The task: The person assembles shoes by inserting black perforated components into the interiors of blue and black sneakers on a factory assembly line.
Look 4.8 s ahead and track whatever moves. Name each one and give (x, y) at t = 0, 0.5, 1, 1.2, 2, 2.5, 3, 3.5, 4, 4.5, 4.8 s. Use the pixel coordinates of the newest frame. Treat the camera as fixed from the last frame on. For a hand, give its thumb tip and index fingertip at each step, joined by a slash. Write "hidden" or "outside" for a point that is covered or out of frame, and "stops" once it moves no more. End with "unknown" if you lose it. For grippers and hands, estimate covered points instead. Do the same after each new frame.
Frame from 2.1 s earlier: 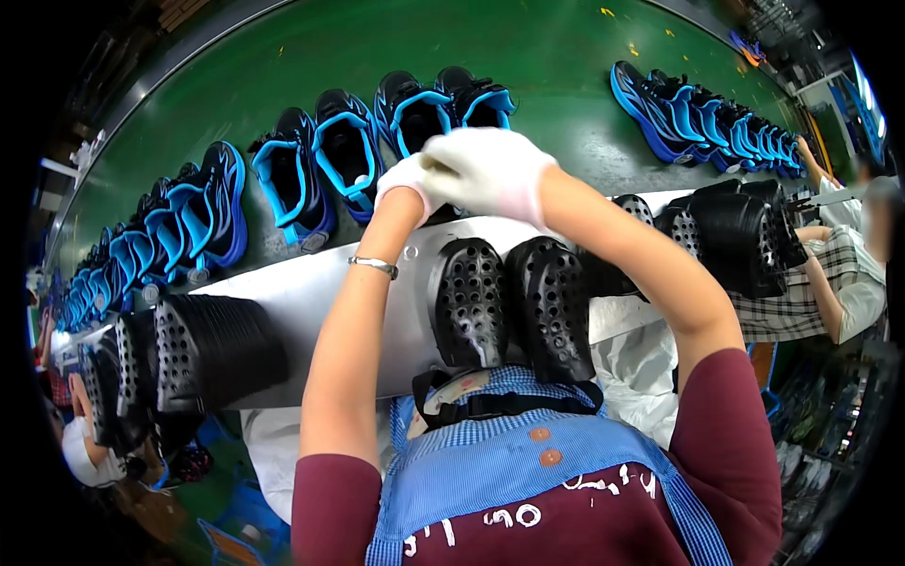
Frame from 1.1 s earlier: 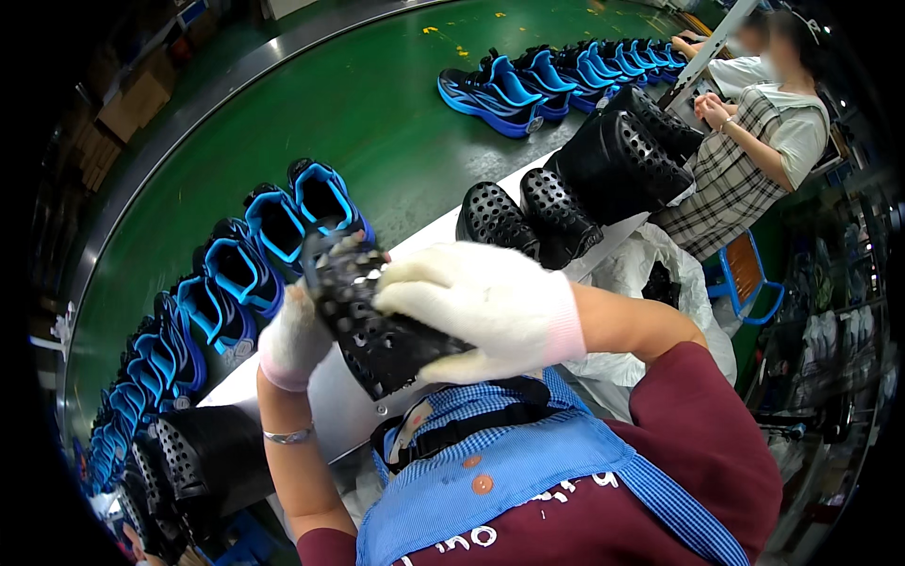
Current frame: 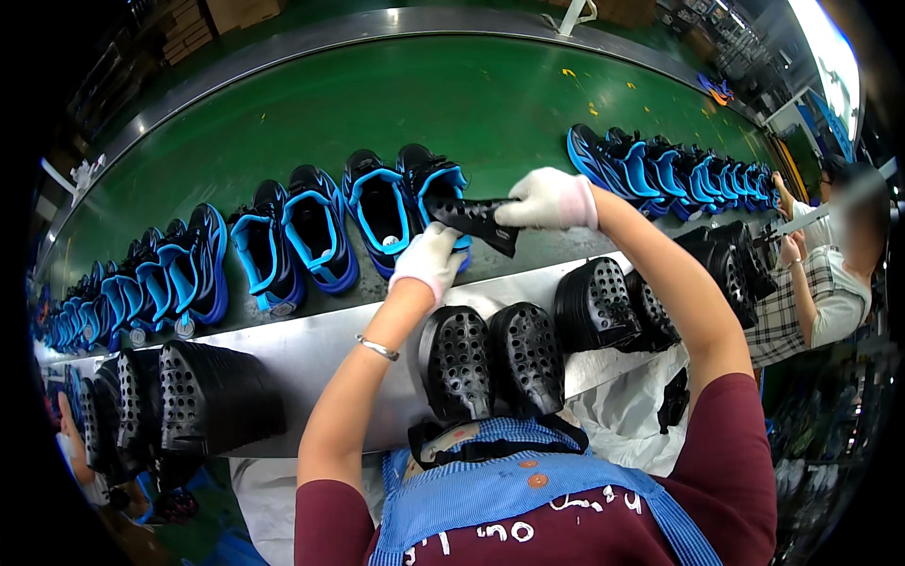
black perforated shoe insert: (460, 361) (460, 361) (460, 361) (460, 361) (460, 361) (460, 361) (460, 361) (461, 354) (466, 317) (464, 246) hidden
blue and black sneaker: (436, 195) (431, 192) (419, 200) (428, 197) (413, 213) (409, 206) (397, 208) (404, 205) stops
blue and black sneaker: (608, 170) (608, 170) (608, 170) (608, 170) (588, 172) (532, 168) (480, 187) (480, 187) (480, 187) (480, 187) (474, 176)
blue and black sneaker: (639, 171) (639, 171) (639, 171) (639, 171) (622, 171) (579, 187) (539, 187) stops
left hand: (463, 253)/(458, 231) (475, 260)/(457, 255) (464, 257)/(446, 259) (473, 262)/(447, 262) (434, 264)/(414, 252) (434, 261)/(412, 259) (428, 250)/(413, 240) (414, 272)/(402, 243) (425, 252)/(447, 224) (427, 200)/(443, 203) (479, 242)/(474, 216)
right hand: (501, 216)/(527, 221) (431, 200)/(440, 201) (428, 202)/(427, 201) (429, 198)/(423, 183) (618, 187)/(635, 188) (557, 176)/(565, 176) (474, 343)/(473, 300) (486, 401)/(486, 363) (507, 368)/(499, 291) (497, 264)/(506, 251) (506, 213)/(521, 206)

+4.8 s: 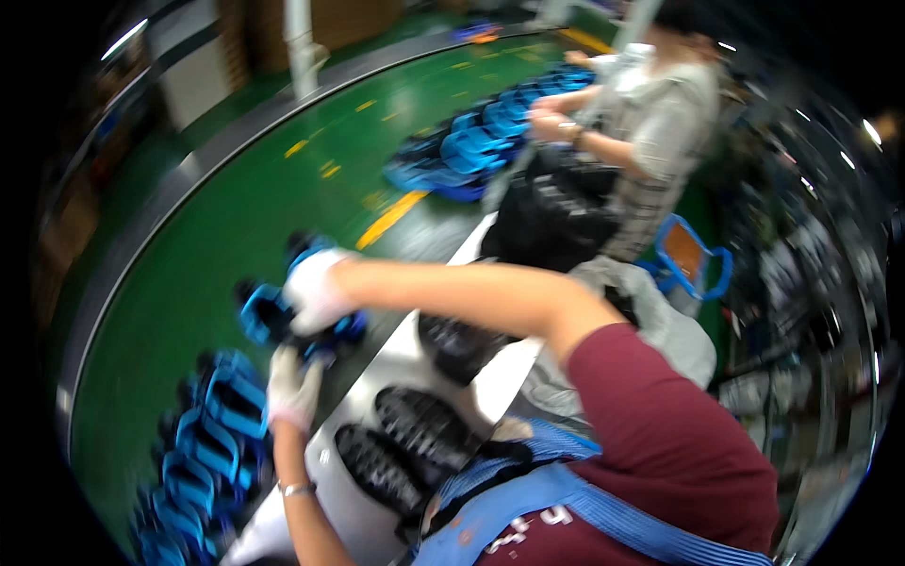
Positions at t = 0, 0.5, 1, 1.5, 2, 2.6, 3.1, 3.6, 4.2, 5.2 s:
blue and black sneaker: (271, 314) (253, 326) (243, 334) (251, 336) (260, 325) (270, 313) (266, 320) hidden hidden hidden
blue and black sneaker: (317, 266) (317, 266) (317, 266) (317, 266) (311, 278) (305, 290) (305, 302) (292, 309) (282, 312) (274, 324)
left hand: (319, 363)/(302, 343) (319, 370)/(305, 359) (311, 373)/(306, 379) (302, 365)/(295, 369) (353, 331)/(343, 327) (276, 367)/(268, 349) (288, 357)/(287, 360) (283, 356)/(284, 362) (272, 353)/(273, 363) (273, 340)/(269, 351)
right hand: (306, 333)/(319, 311) (276, 356)/(267, 345) (255, 362)/(248, 352) (271, 387)/(279, 370) (709, 378)/(701, 379) (684, 394)/(676, 393) (535, 399)/(529, 395) (511, 412)/(509, 411) stops

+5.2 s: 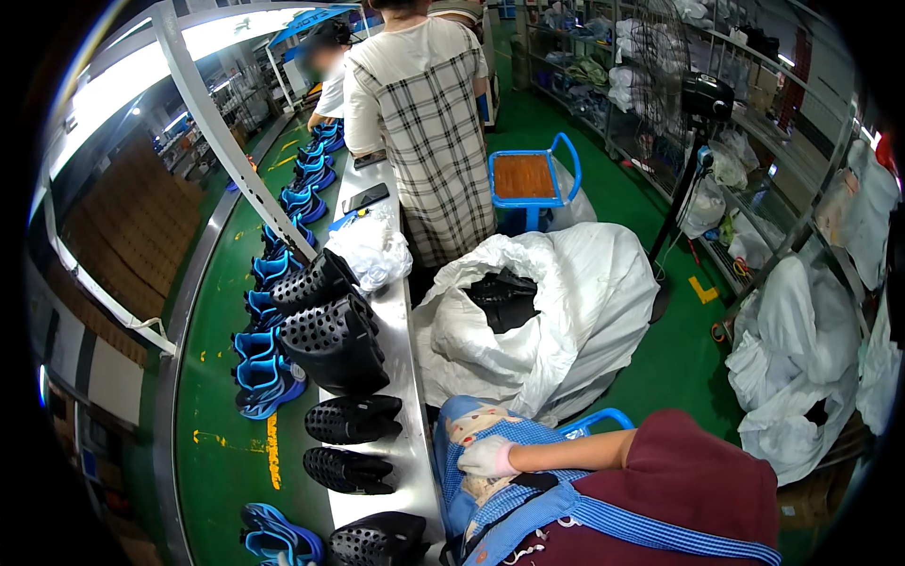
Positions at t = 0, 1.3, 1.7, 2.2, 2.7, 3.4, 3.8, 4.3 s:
blue and black sneaker: (281, 535) (270, 540) (274, 549) (273, 551) stops
left hand: (293, 542)/(302, 549) (277, 531)/(280, 540) (279, 535)/(281, 543) (280, 540)/(280, 546) (282, 549)/(281, 554) (287, 559)/(284, 562) (289, 561)/outside (290, 556)/outside

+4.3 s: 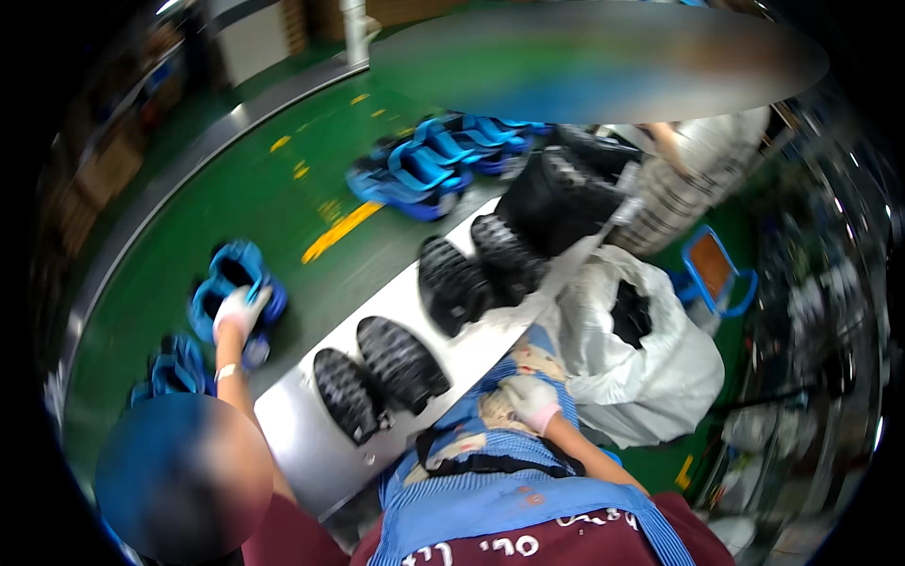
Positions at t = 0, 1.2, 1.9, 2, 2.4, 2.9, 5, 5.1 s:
black perforated shoe insert: (506, 252) (495, 237) (514, 233) (501, 232) (488, 243) (465, 262) (398, 264) (393, 265)
blue and black sneaker: (219, 314) (205, 328) (213, 316) (202, 324) (213, 351) (217, 341) (284, 284) (280, 286)
blue and black sneaker: (247, 276) (232, 285) (242, 274) (229, 283) (225, 308) (250, 306) (325, 233) (322, 233)
left hand: (268, 291)/(254, 301) (244, 311)/(232, 310) (255, 297)/(237, 298) (251, 298)/(238, 298) (268, 323)/(257, 323) (287, 326)/(264, 316) (330, 298)/(317, 278) (326, 302)/(310, 276)
right hand: (507, 389)/(503, 384) (516, 275)/(515, 242) (532, 272)/(538, 241) (532, 272)/(536, 238) (592, 258)/(586, 226) (537, 318)/(516, 257) (440, 274)/(438, 255) (435, 273)/(434, 256)

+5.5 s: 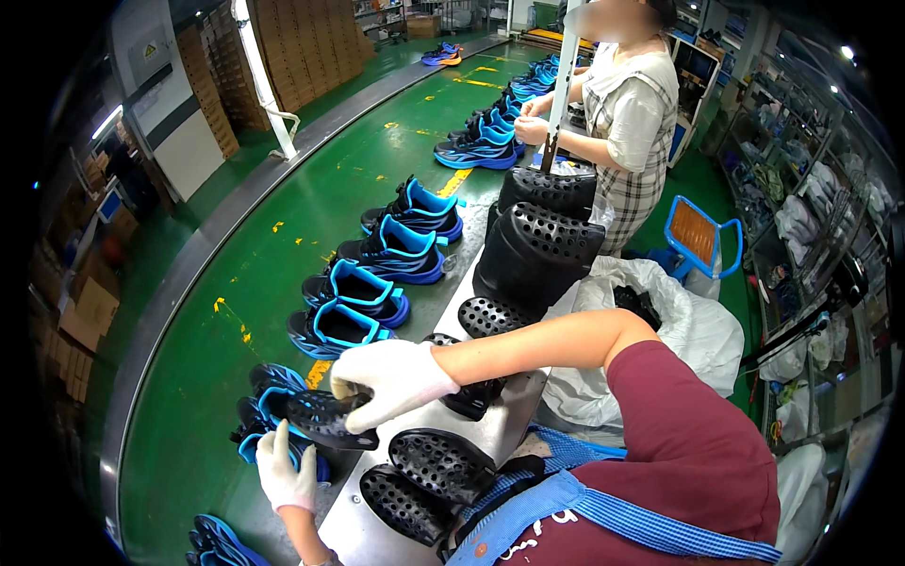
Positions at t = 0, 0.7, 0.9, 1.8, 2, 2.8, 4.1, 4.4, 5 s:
black perforated shoe insert: (320, 416) (274, 455) (269, 459) (307, 385) (320, 399) hidden hidden hidden hidden
blue and black sneaker: (264, 447) (264, 447) (264, 447) (264, 447) (264, 447) (264, 447) (264, 447) (268, 462) (237, 473)
blue and black sneaker: (281, 392) (281, 392) (281, 392) (287, 408) (282, 412) (268, 411) (273, 417) (278, 430) (255, 443)
left hand: (310, 455)/(279, 423) (279, 467)/(276, 437) (293, 468)/(287, 443) (330, 414)/(318, 404) (330, 415)/(322, 407) (339, 424)/(329, 424) (320, 437)/(313, 439) (304, 465)/(286, 461) (284, 475)/(261, 475)
right hand: (355, 426)/(355, 395) (323, 460)/(318, 435) (321, 471)/(316, 444) (334, 393)/(354, 366) (330, 399)/(349, 373) (295, 427)/(289, 423) (323, 445)/(321, 435) (426, 417)/(422, 410) (449, 379)/(445, 374)

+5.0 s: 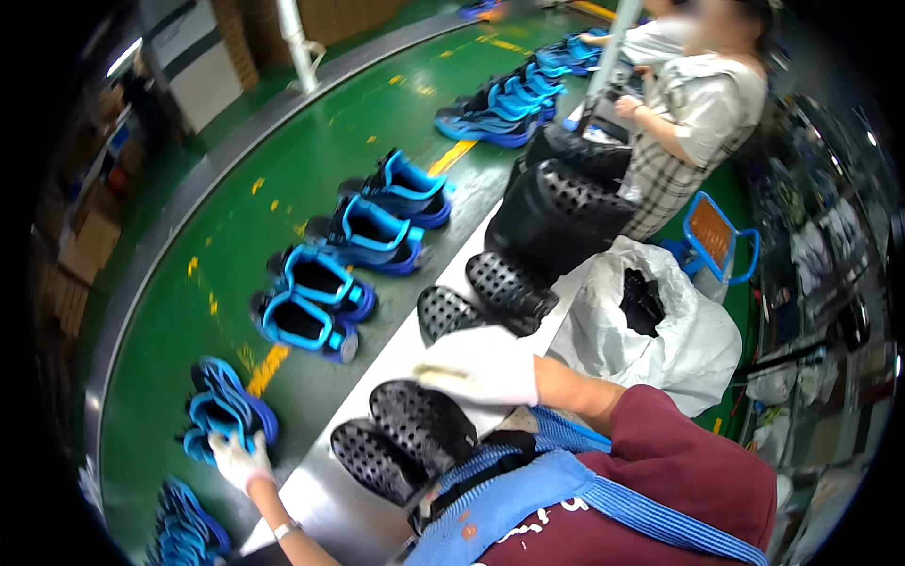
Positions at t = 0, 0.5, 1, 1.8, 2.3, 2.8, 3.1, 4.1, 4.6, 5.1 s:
black perforated shoe insert: (376, 460) (376, 460) (376, 460) (376, 460) (376, 460) (375, 448) (382, 442) (400, 439) (366, 453) (346, 427)
left hand: (258, 435)/(236, 433) (295, 394)/(273, 372) (281, 314)/(264, 297) (292, 340)/(271, 333) (324, 368)/(306, 357) (337, 433)/(332, 415) (349, 442)/(350, 414) (325, 441)/(317, 420) (298, 448)/(309, 392) (284, 417)/(264, 378)
right hand: (432, 378)/(428, 368) (439, 403)/(434, 383) (438, 431)/(428, 410) (433, 425)/(426, 406) (433, 443)/(420, 413) (428, 466)/(410, 430) (428, 462)/(415, 429) (450, 470)/(415, 435) (432, 476)/(375, 430) (392, 450)/(380, 414)

